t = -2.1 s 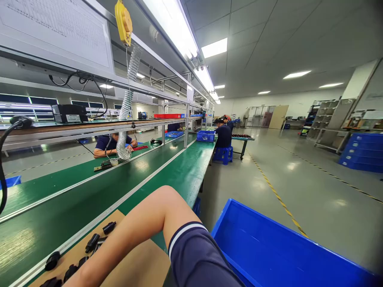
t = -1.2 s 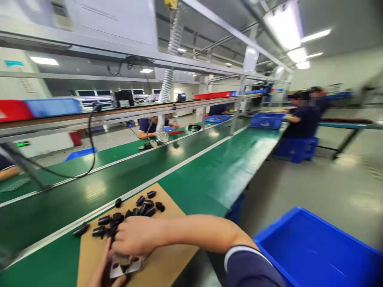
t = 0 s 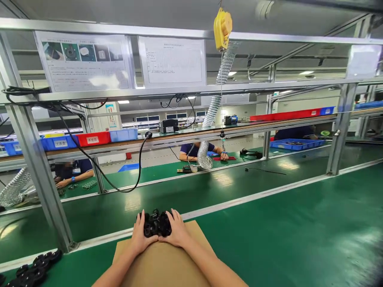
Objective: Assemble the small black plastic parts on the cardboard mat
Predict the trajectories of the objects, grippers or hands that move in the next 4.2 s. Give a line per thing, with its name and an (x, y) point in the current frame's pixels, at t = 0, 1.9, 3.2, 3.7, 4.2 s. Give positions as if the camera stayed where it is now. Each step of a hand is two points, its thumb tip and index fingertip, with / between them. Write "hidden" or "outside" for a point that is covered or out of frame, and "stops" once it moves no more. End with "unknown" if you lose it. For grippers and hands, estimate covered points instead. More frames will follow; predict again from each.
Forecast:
bunch of black cylindrical sockets: (156, 224) hidden hidden (221, 192) (221, 192)
left hand: (155, 236)/(143, 212) outside outside outside outside/(80, 281)
right hand: (160, 243)/(167, 212) (63, 267)/(59, 253) outside outside outside

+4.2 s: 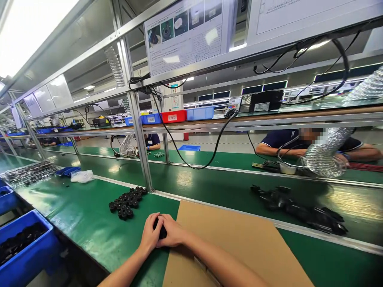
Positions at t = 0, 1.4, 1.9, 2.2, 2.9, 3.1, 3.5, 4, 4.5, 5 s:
handful of black plastic caps: (160, 229) (164, 230) (164, 230) (164, 230) (164, 230) (164, 230) (173, 239) (173, 224) hidden hidden
pile of round black plastic inserts: (127, 203) (134, 200) (141, 207) (154, 210) (168, 220) stops
black plastic cap: hidden hidden (189, 241) (189, 241) (189, 241) (189, 241) (189, 241) (192, 233) (216, 228) (213, 233)
left hand: (161, 218)/(162, 214) (138, 183)/(144, 185) (145, 190)/(150, 190) (158, 192)/(163, 191) (151, 188)/(155, 188) (146, 201)/(147, 197) (183, 266)/(192, 256) (181, 221)/(183, 215) (184, 206)/(185, 203) (195, 217)/(195, 212)
right hand: (157, 251)/(154, 221) (188, 206)/(190, 197) (191, 215)/(192, 204) (208, 224)/(205, 210) (199, 230)/(195, 216) (199, 232)/(192, 219) (198, 250)/(189, 240) (200, 245)/(189, 231) (218, 237)/(213, 227) (225, 240)/(211, 231)

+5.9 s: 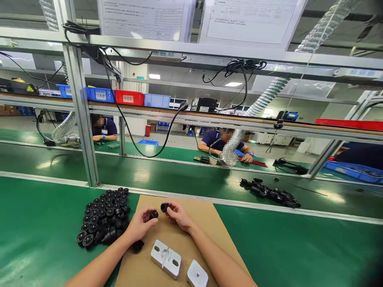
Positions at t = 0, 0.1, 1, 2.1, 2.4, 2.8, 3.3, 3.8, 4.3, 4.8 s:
black plastic cap: (165, 207) (164, 206) (158, 212) (159, 217) (160, 215) (162, 211) (158, 210) stops
small black plastic piece: hidden hidden hidden hidden hidden hidden (150, 205) (160, 201) (169, 198) (169, 199)
left hand: (159, 220)/(158, 211) (158, 219)/(158, 209) (155, 218)/(158, 207) (156, 222)/(159, 210) (155, 218)/(159, 208) (142, 214)/(147, 204) (147, 209)/(150, 212) (122, 202)/(121, 199) (129, 204)/(124, 200) (137, 209)/(137, 205)
right hand: (166, 208)/(162, 206) (165, 209)/(161, 205) (159, 218)/(155, 209) (161, 214)/(163, 223) (162, 223)/(156, 211) (160, 215)/(161, 210) (159, 215)/(157, 213) (159, 211)/(159, 205) (168, 199)/(167, 199) (172, 197)/(170, 197)

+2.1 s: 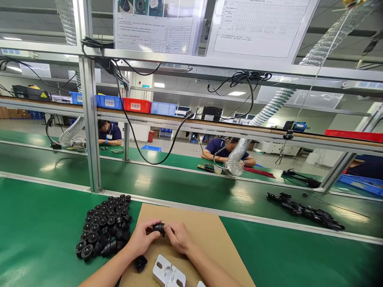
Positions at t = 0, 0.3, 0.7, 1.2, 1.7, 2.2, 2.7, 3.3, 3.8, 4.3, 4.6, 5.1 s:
round black plastic insert: hidden hidden hidden hidden hidden hidden (137, 215) (150, 226) (152, 225) (152, 225) (153, 226) (154, 228)
small black plastic piece: hidden hidden hidden (153, 215) (164, 211) (173, 208) (172, 209) hidden hidden hidden hidden (162, 219)
left hand: (159, 234)/(162, 221) (158, 230)/(162, 218) (144, 224)/(150, 213) (150, 219)/(153, 222) (125, 210)/(124, 206) (131, 212)/(126, 208) (139, 218)/(140, 214) (152, 232)/(155, 224) (155, 231)/(160, 219) (154, 230)/(160, 218) (154, 232)/(161, 221) (155, 234)/(161, 223)
right hand: (165, 226)/(166, 236) (165, 236)/(159, 221) (163, 226)/(164, 221) (162, 227)/(160, 225) (163, 222)/(162, 215) (172, 209)/(171, 209) (176, 207)/(174, 207) (163, 230)/(160, 222) (162, 231)/(160, 223) (164, 231)/(159, 225) (162, 236)/(160, 224) (161, 235)/(159, 227)

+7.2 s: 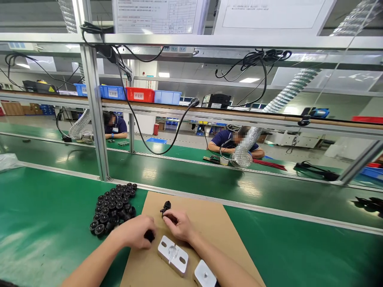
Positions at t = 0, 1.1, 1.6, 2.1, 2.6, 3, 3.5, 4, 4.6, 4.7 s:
black plastic cap: (149, 235) (170, 199) (169, 204) (169, 210) (168, 210) (165, 211) stops
right hand: (165, 219)/(163, 218) (164, 206)/(168, 198) unknown

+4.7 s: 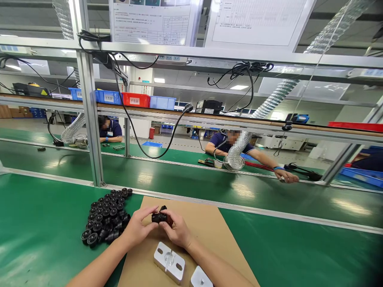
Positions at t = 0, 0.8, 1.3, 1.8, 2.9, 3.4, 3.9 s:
small black plastic piece: (163, 208) (163, 208) (163, 208) (169, 205) (173, 204) stops
left hand: (156, 222)/(159, 206) (128, 220)/(132, 218) (150, 215)/(155, 215) (147, 208)/(153, 200) (140, 202)/(148, 192) unknown
right hand: (162, 224)/(160, 214) (159, 225)/(157, 215) (159, 224)/(159, 210) (169, 208)/(167, 207) (170, 204)/(168, 206) (168, 202)/(171, 204) (171, 205)/(169, 204)

